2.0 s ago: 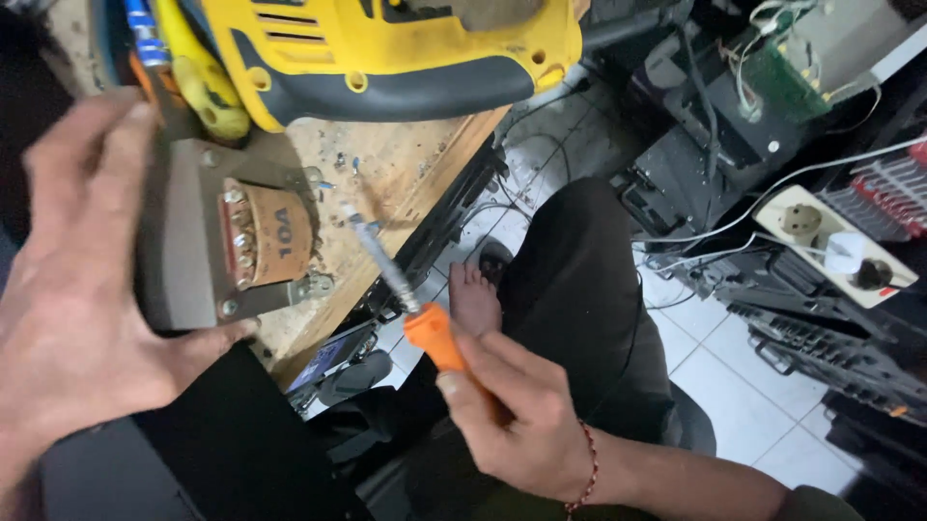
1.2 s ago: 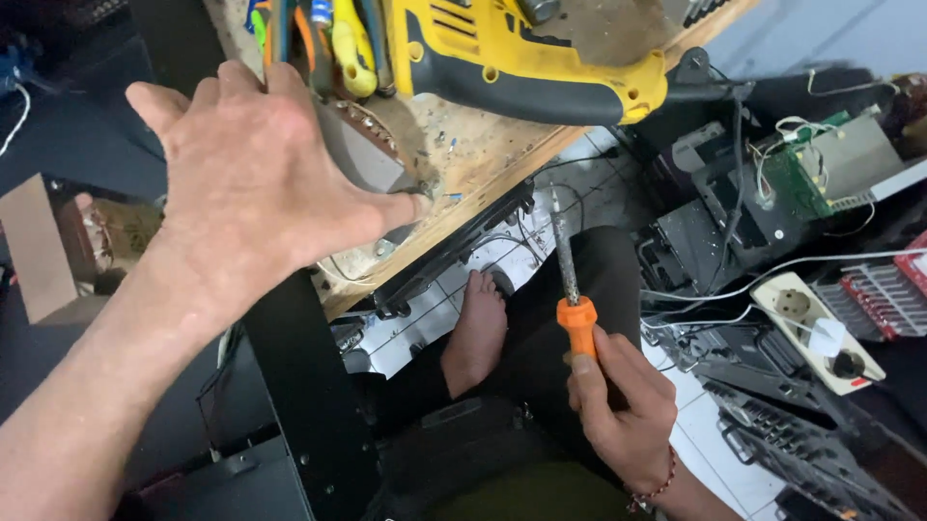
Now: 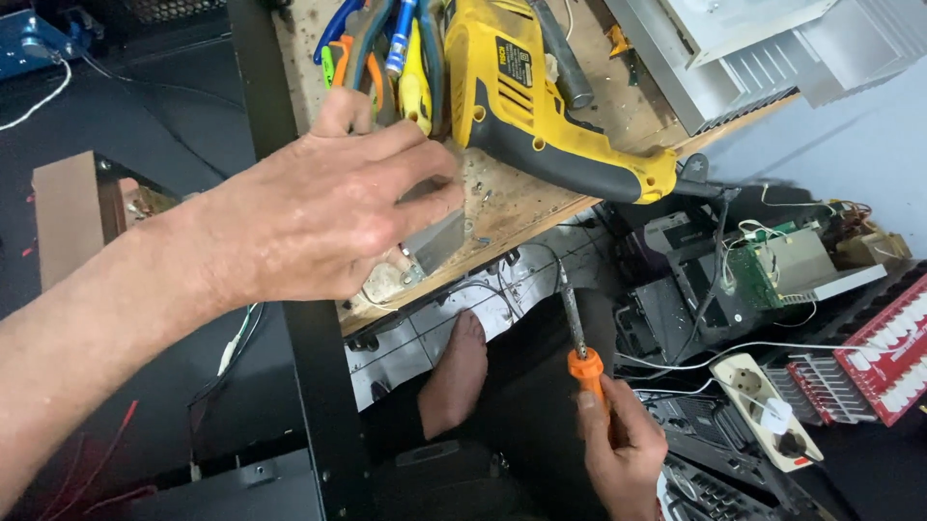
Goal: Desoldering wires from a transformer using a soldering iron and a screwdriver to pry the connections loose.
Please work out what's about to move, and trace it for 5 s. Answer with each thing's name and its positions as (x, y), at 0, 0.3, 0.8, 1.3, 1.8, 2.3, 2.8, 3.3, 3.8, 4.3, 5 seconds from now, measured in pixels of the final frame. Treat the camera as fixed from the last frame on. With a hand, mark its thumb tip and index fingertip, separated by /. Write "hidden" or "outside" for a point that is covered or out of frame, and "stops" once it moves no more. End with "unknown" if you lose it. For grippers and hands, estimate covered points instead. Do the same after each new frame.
orange-handled soldering iron: (585, 366) (592, 364) (620, 347) (563, 277) (558, 274) (549, 280) (559, 270) (574, 270) (565, 265) (561, 264) (556, 261)
grey 10A transformer: (432, 232) (441, 204) (410, 172) stops
short white wire: (374, 302) (393, 299) (417, 257) stops
left hand: (390, 228)/(447, 198) (407, 213)/(444, 160) (321, 94)/(333, 75) (276, 214)/(297, 167) (256, 217)/(315, 169) (257, 215)/(313, 170) (258, 216)/(313, 172) (263, 218)/(313, 173) (265, 219)/(314, 171) (263, 215)/(319, 170) (262, 220)/(320, 178)
right hand: (583, 397)/(582, 372) (592, 394)/(591, 369) (620, 379)/(617, 376) (580, 302)/(590, 269) (569, 292)/(576, 260) (562, 300)/(563, 266) (570, 289)/(580, 259) (582, 282)/(594, 265) (578, 277)/(582, 262) (568, 278)/(584, 263) (570, 274)/(583, 255)

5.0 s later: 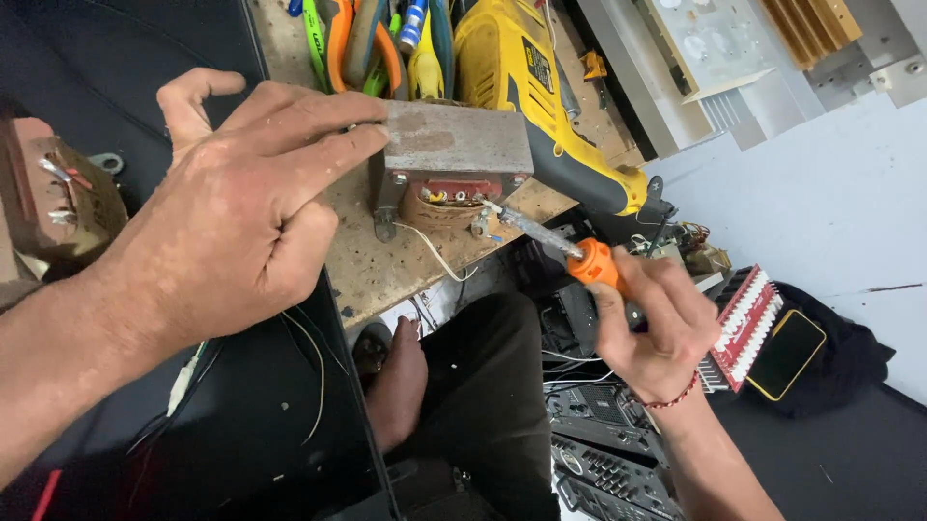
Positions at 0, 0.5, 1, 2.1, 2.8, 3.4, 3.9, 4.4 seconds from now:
orange-handled soldering iron: (591, 263) (584, 268) (630, 267) (560, 281) (597, 279) (625, 301) (573, 324) (530, 326)
grey 10A transformer: (452, 161) (452, 161) (452, 161) (452, 161) (452, 161) (456, 162) (460, 187) (450, 178)
short white wire: (439, 256) (439, 256) (439, 256) (439, 256) (439, 256) (439, 256) (468, 265) (482, 258)
left hand: (298, 199)/(375, 154) (299, 196)/(376, 152) (298, 197)/(375, 154) (299, 198)/(374, 151) (318, 187)/(381, 134) (404, 207)/(422, 122) (396, 261)/(414, 169) (430, 273)/(383, 173)
right hand: (605, 276)/(621, 258) (594, 283)/(595, 257) (623, 282)/(636, 265) (571, 298)/(587, 275) (592, 300)/(608, 279) (627, 322)/(633, 305) (580, 340)/(590, 323) (537, 343)/(553, 318)

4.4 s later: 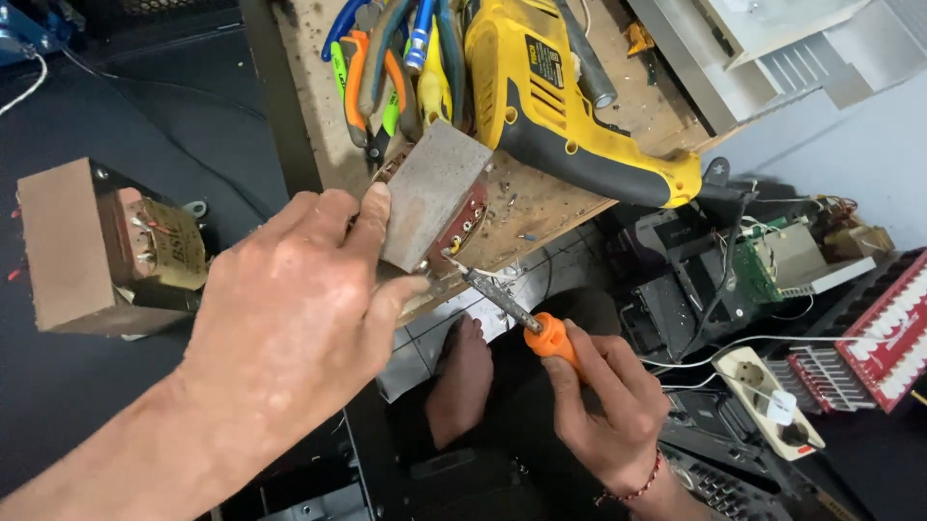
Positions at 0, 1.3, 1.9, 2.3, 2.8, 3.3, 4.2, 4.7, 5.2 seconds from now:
orange-handled soldering iron: (546, 336) (546, 347) (534, 359) (535, 358) (534, 366) (545, 361) (553, 360) (542, 367) (554, 351)
short white wire: (478, 271) (441, 281) stops
left hand: (419, 289)/(369, 201) (360, 278)/(376, 223) (356, 280)/(373, 228) (357, 278)/(371, 226) (355, 281)/(368, 225) stops
right hand: (554, 353)/(570, 327) (550, 367)/(565, 345) (538, 386)/(549, 352) (540, 387)/(552, 354) (540, 396)/(540, 353) (554, 390)/(570, 356) (556, 391)/(573, 349) (550, 409)/(564, 359) (562, 379)/(576, 339)

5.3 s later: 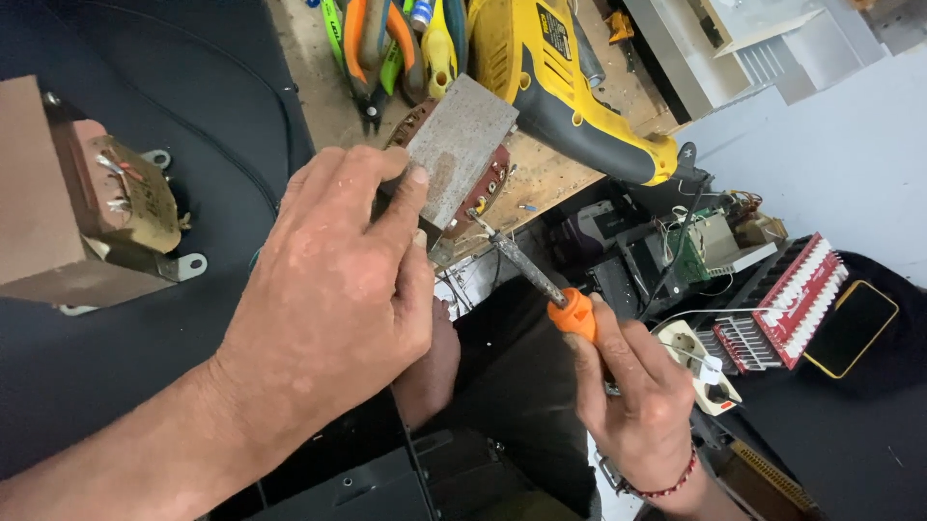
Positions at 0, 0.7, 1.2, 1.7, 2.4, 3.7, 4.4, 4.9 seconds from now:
orange-handled soldering iron: (571, 313) (576, 310) (592, 282) (592, 278) (591, 289) (585, 303) (594, 300) (593, 307)
right hand: (579, 338)/(595, 299) (585, 336)/(597, 294) (605, 303)/(617, 263) (604, 295)/(613, 260) (600, 318)/(607, 273) (596, 325)/(610, 285) (611, 319)/(623, 279) (601, 342)/(608, 291)

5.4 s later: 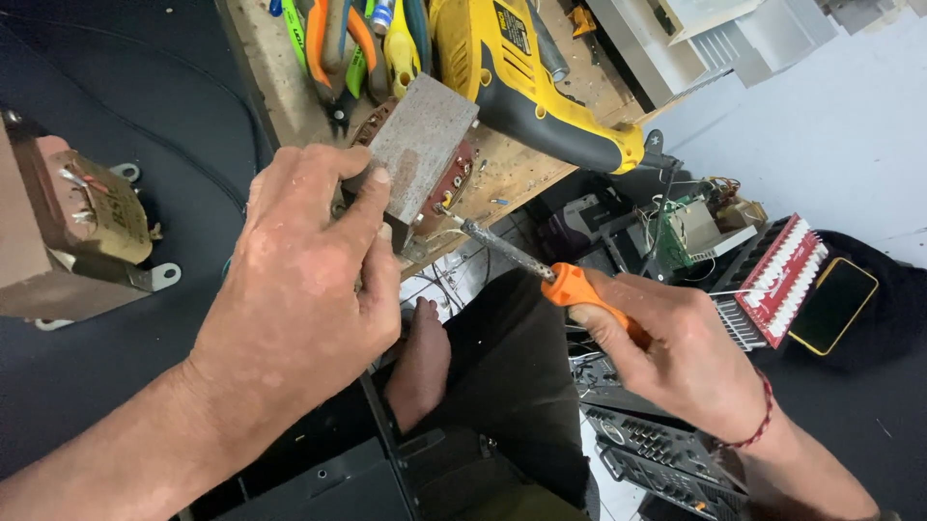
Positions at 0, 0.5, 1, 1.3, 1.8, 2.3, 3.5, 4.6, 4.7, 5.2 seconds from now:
orange-handled soldering iron: (565, 285) (565, 288) (559, 295) (577, 274) (547, 297) (564, 278) (608, 268) (619, 304) (612, 307) (585, 322)
short white wire: (449, 232) (449, 232) (449, 232) (449, 232) (449, 232) (449, 232) (449, 232) (476, 236) (475, 238) (480, 231)
left hand: (367, 233)/(383, 182) (371, 238)/(382, 188) (368, 230)/(382, 184) (368, 233)/(383, 182) (365, 234)/(379, 188) (371, 233)/(385, 179) (373, 233)/(387, 180) (367, 258)/(454, 73) (370, 258)/(450, 86) (375, 257)/(434, 80)
right hand: (579, 322)/(572, 308) (581, 309)/(591, 269) (571, 326)/(558, 300) (592, 294)/(603, 249) (556, 328)/(561, 281) (572, 301)/(587, 262) (609, 295)/(626, 259) (624, 324)/(633, 298) (616, 325)/(628, 299) (591, 336)/(603, 310)

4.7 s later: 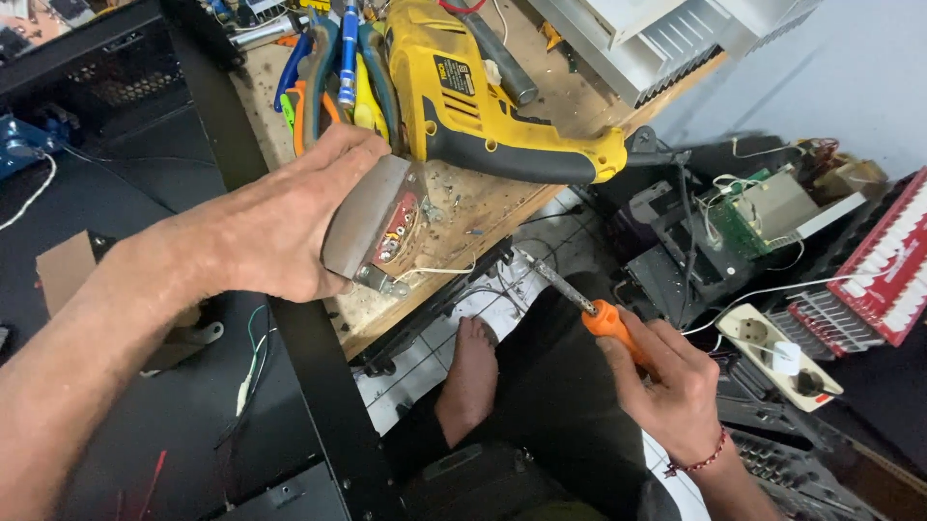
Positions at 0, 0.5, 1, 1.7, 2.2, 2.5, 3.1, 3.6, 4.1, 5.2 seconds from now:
orange-handled soldering iron: (603, 320) (576, 337) (507, 353) (477, 341) (452, 354) (447, 361) (466, 347) (555, 317) (553, 322) (593, 315)
grey 10A transformer: (374, 223) (370, 223) (343, 222) (343, 220) (338, 218) (339, 218) (337, 219) (346, 216) (346, 220) (440, 202)
short white wire: (439, 271) (442, 264) (434, 230) (439, 229) (439, 229) (439, 236) (458, 232) hidden hidden hidden
left hand: (343, 302)/(387, 145) (347, 300)/(367, 146) (376, 293)/(303, 171) (377, 286)/(304, 171) (371, 295)/(301, 171) (364, 282)/(295, 196) (362, 282)/(297, 188) (352, 291)/(315, 154) (358, 306)/(322, 147) (425, 269)/(421, 128)
right hand: (608, 338)/(620, 309) (584, 351)/(595, 323) (519, 378)/(524, 339) (493, 373)/(493, 332) (449, 399)/(452, 378) (441, 404)/(454, 366) (461, 382)/(475, 397) (562, 354)/(554, 349) (569, 354)/(566, 323) (602, 346)/(593, 326)

